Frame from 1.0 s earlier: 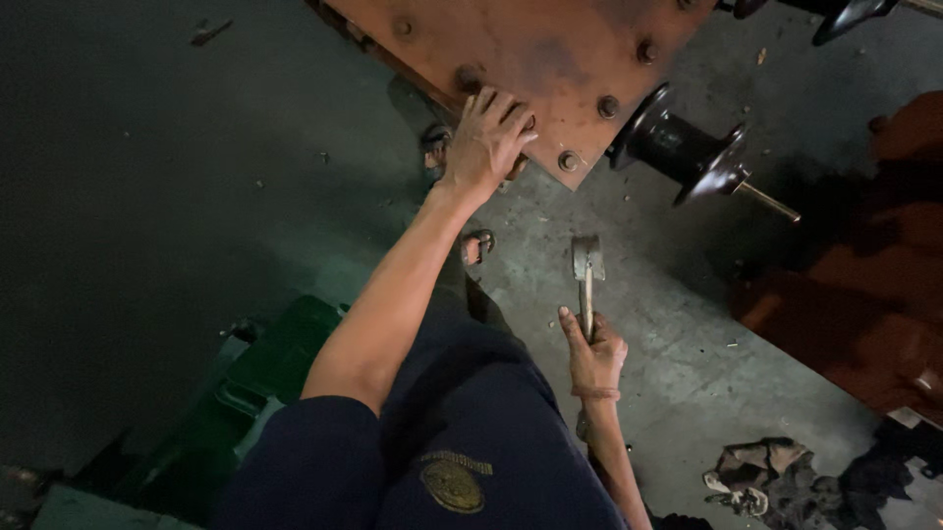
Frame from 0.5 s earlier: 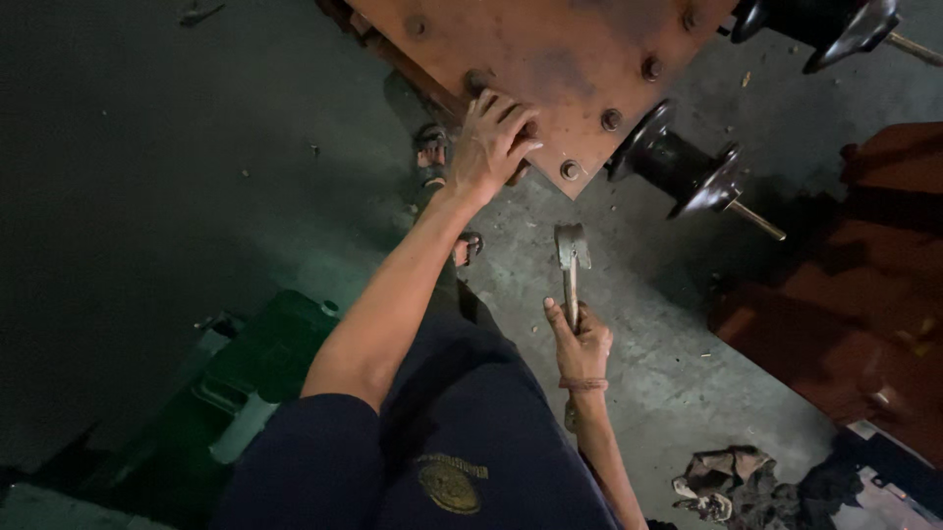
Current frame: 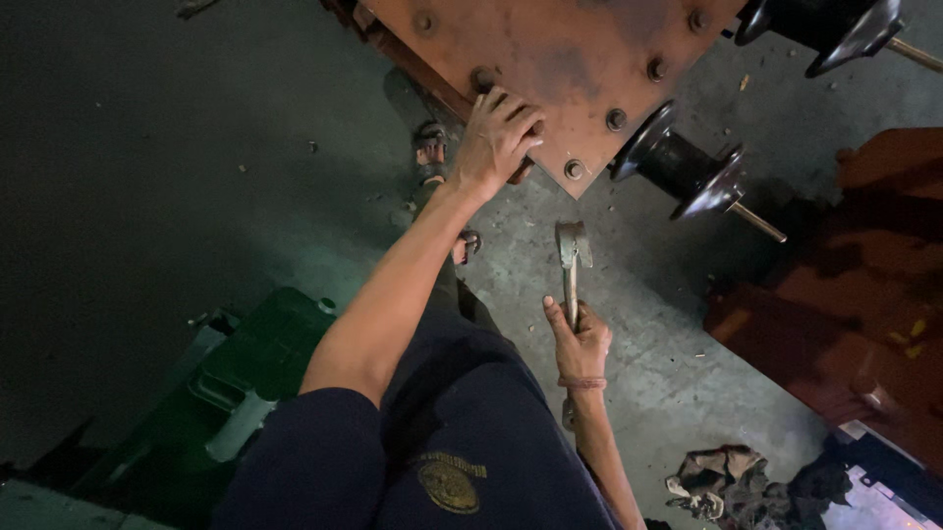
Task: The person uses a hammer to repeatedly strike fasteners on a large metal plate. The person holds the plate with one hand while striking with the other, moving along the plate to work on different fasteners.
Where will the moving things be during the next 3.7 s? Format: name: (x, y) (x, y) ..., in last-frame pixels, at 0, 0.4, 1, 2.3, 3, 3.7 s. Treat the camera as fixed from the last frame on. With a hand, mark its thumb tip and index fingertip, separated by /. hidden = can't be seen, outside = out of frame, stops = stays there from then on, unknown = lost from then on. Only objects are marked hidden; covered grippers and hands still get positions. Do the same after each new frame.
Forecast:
metal hammer-like tool: (570, 289) (573, 282) (623, 177) (602, 254) (542, 137) (545, 144)
left hand: (536, 139)/(538, 116) (535, 141)/(540, 105) (585, 304)/(596, 291) (521, 136)/(518, 121) outside outside
right hand: (548, 300)/(559, 322) (564, 288)/(563, 315) (621, 224)/(611, 246) (613, 261)/(584, 287) (541, 149)/(544, 154) (531, 164)/(538, 192)

